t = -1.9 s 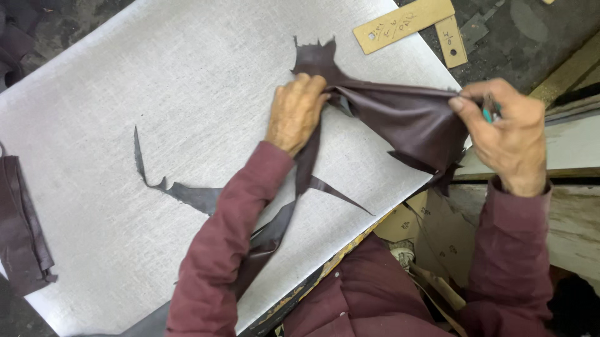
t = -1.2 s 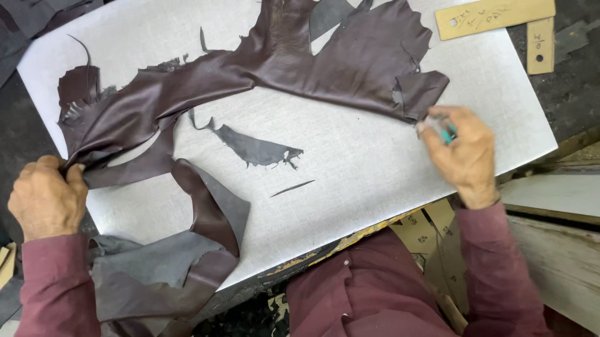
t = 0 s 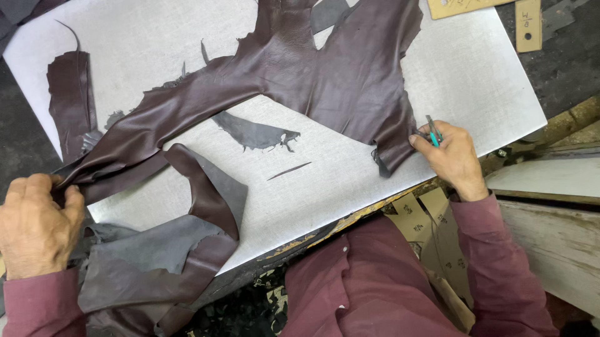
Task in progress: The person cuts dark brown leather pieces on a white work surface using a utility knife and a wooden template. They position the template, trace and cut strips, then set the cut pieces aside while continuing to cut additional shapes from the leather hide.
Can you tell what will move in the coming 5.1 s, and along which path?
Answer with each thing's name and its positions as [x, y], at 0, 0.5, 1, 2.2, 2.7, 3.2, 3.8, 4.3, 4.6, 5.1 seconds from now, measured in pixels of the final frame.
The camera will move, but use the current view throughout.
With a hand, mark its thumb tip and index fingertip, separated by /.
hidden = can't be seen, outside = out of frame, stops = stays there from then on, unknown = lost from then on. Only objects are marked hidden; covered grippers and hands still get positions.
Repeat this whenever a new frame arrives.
large dark brown leather hide: [258, 75] [239, 161] [357, 69] [291, 162] [289, 158] [358, 127] [360, 121] [282, 147] [189, 198] [189, 198]
teal-handled utility knife: [434, 136] [527, 128] hidden [446, 98] hidden hidden hidden [324, 149] [247, 194] [232, 157]
triangular brown leather piece: hidden hidden hidden [111, 257] [111, 257] [127, 240] [117, 227] [84, 244] outside [99, 199]
left hand: [71, 190]/[56, 191] [55, 136]/[46, 124] [335, 34]/outside [202, 205]/[162, 185] [258, 190]/[240, 174] [156, 234]/[145, 220] [203, 152]/[193, 140] [38, 227]/[43, 234] outside [36, 157]/[7, 146]
right hand: [413, 138]/[419, 138] [511, 55]/[517, 54] [524, 84]/[548, 70] [420, 97]/[423, 101] [398, 101]/[410, 101] [397, 103]/[408, 101] [396, 102]/[404, 97] [308, 146]/[306, 134] [225, 204]/[207, 174] [199, 169]/[199, 168]

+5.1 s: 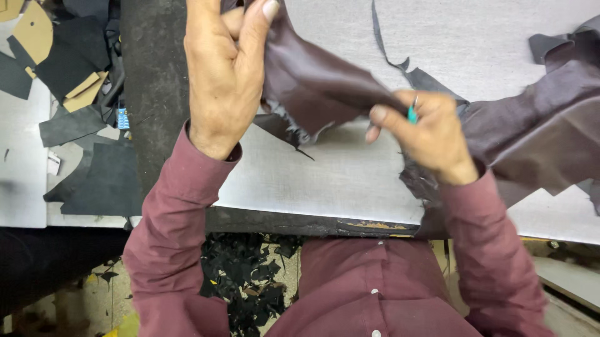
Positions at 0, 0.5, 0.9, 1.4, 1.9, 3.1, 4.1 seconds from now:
teal-handled utility knife: [412, 112] [408, 131] [405, 141] [407, 113] [390, 110] [368, 174] outside
triangular brown leather piece: [314, 84] [298, 69] [322, 111] [324, 113] [321, 118] [330, 144] [339, 139]
left hand: [255, 4]/outside [275, 110]/[231, 90] [267, 142]/[247, 128] [265, 149]/[254, 149] [263, 152]/[252, 139] [328, 203]/[284, 154] [398, 175]/[370, 110]

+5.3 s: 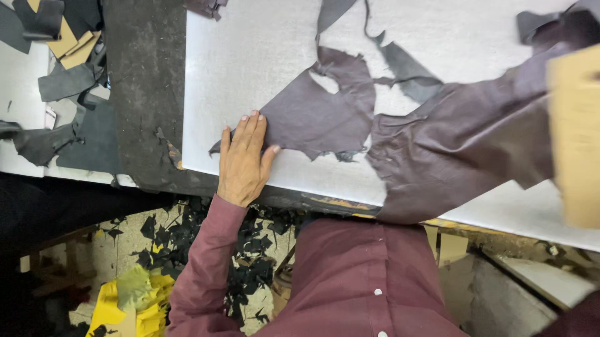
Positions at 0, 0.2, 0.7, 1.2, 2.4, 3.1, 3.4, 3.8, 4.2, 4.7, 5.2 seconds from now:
large dark brown leather hide: [492, 131] [492, 131] [492, 131] [546, 127] [502, 104] stops
teal-handled utility knife: [447, 161] [418, 149] [378, 138] [407, 153] [279, 163] [279, 153] [287, 147] [339, 141] [527, 113] [327, 99] [420, 91]
long tan lettered template: [415, 140] [360, 146] [306, 117] [318, 117] [325, 116] [326, 116] [326, 117] [329, 112] [329, 111] [315, 114] [311, 113]
triangular brown leather piece: [314, 112] [295, 117] [314, 104] [328, 107] [336, 138] [337, 143] [344, 138] [343, 133] [334, 142] [271, 141] [321, 135]
left hand: [277, 149]/[261, 119] [246, 141]/[245, 124] [270, 146]/[266, 122] [270, 143]/[264, 125] [317, 111]/[344, 102] [310, 122]/[358, 114] [317, 122]/[357, 114] [315, 123]/[345, 112] [305, 119]/[339, 109] [351, 191]/[326, 136] [349, 195]/[321, 132]

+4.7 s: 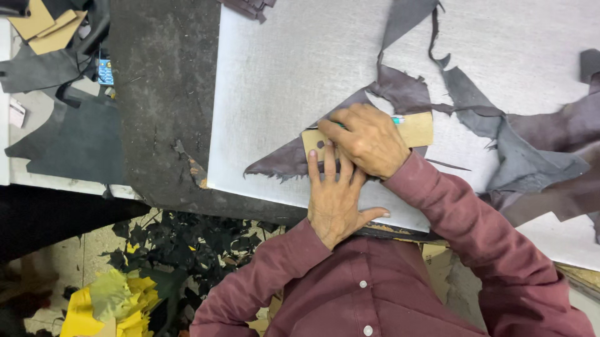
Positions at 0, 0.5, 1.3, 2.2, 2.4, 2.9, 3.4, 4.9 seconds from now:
large dark brown leather hide: [558, 154] [558, 154] [558, 154] [558, 154] [558, 154] [558, 154] [558, 154] outside
teal-handled utility knife: [380, 121] [477, 120] [437, 140] [445, 186] [409, 191] [405, 185] [403, 187] [506, 255]
long tan lettered template: [367, 137] [362, 139] [365, 139] [343, 94] [344, 101] stops
triangular brown leather piece: [305, 157] [362, 155] [379, 159] [358, 166] [366, 169] [337, 162] [335, 163] [366, 167]
rectangular brown leather strip: hidden hidden hidden [374, 140] [378, 139] [293, 73] outside outside
narrow brown and gray leather offcut: hidden hidden hidden [389, 51] [398, 40] stops
left hand: [388, 213]/[364, 154] [386, 217]/[362, 151] [368, 156]/[370, 127] [351, 112]/[348, 79] [365, 149]/[356, 120] [295, 85]/[295, 86] outside [496, 190]/[493, 159]
right hand: [338, 138]/[326, 121] [418, 130]/[403, 113] [434, 150]/[443, 136] [439, 192]/[448, 180] [396, 181]/[414, 170] [391, 173]/[407, 157] [394, 174]/[408, 159] [494, 238]/[511, 227]

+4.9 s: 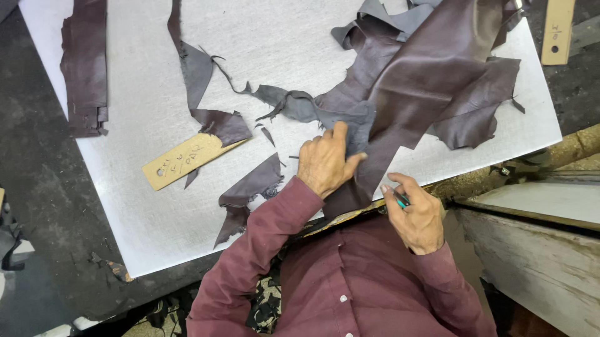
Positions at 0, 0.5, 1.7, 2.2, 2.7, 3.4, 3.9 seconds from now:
large dark brown leather hide: [417, 84] [389, 89] [430, 71] stops
teal-handled utility knife: [400, 198] [390, 200] [441, 147] [311, 174] [356, 120] [356, 166] [333, 227]
long tan lettered template: [192, 156] [192, 156] [196, 172] [231, 176] [271, 85] [273, 147] [127, 169]
triangular brown leather piece: [248, 192] [262, 182] [212, 189] [267, 208] [267, 201] [288, 212] [287, 211]
narrow brown and gray leather offcut: [200, 94] [200, 94] [288, 115] [242, 183] [312, 120] [313, 160] [293, 244]
left hand: [360, 152]/[340, 132] [264, 196]/[247, 172] [281, 163]/[277, 150] [238, 205]/[211, 179] [233, 205]/[211, 194] [261, 200]/[241, 183] [158, 169]/[170, 171]
right hand: [384, 190]/[391, 174] [372, 189]/[381, 172] [427, 135]/[445, 123] [271, 184]/[258, 162] [332, 119]/[333, 100] [333, 170]/[329, 157] [318, 230]/[310, 222]

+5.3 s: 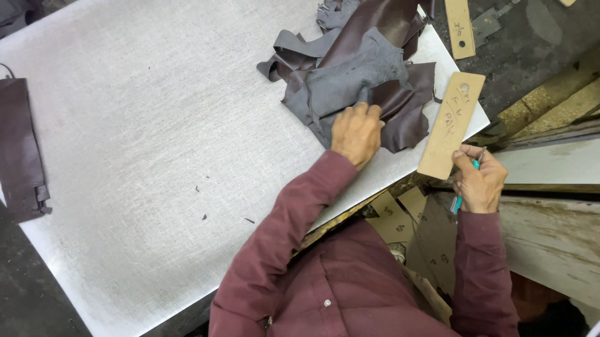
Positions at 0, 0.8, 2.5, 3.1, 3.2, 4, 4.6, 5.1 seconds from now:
large dark brown leather hide: [361, 75] [240, 125] hidden [201, 159] [180, 155] [216, 181] [199, 186] [200, 194]
teal-handled utility knife: [466, 183] [468, 144] [360, 140] [327, 83] [326, 91] [390, 147] [394, 155] [406, 122]
long tan lettered template: [452, 124] [444, 115] [411, 131] stops
left hand: [386, 122]/[374, 110] [98, 271]/[82, 276] unknown
right hand: [457, 154]/[459, 152] [454, 140]/[463, 128] [347, 131]/[352, 113] [315, 80]/[311, 71] [305, 87]/[303, 82] [370, 143]/[387, 119] [376, 147]/[387, 136] [383, 124]/[398, 118]

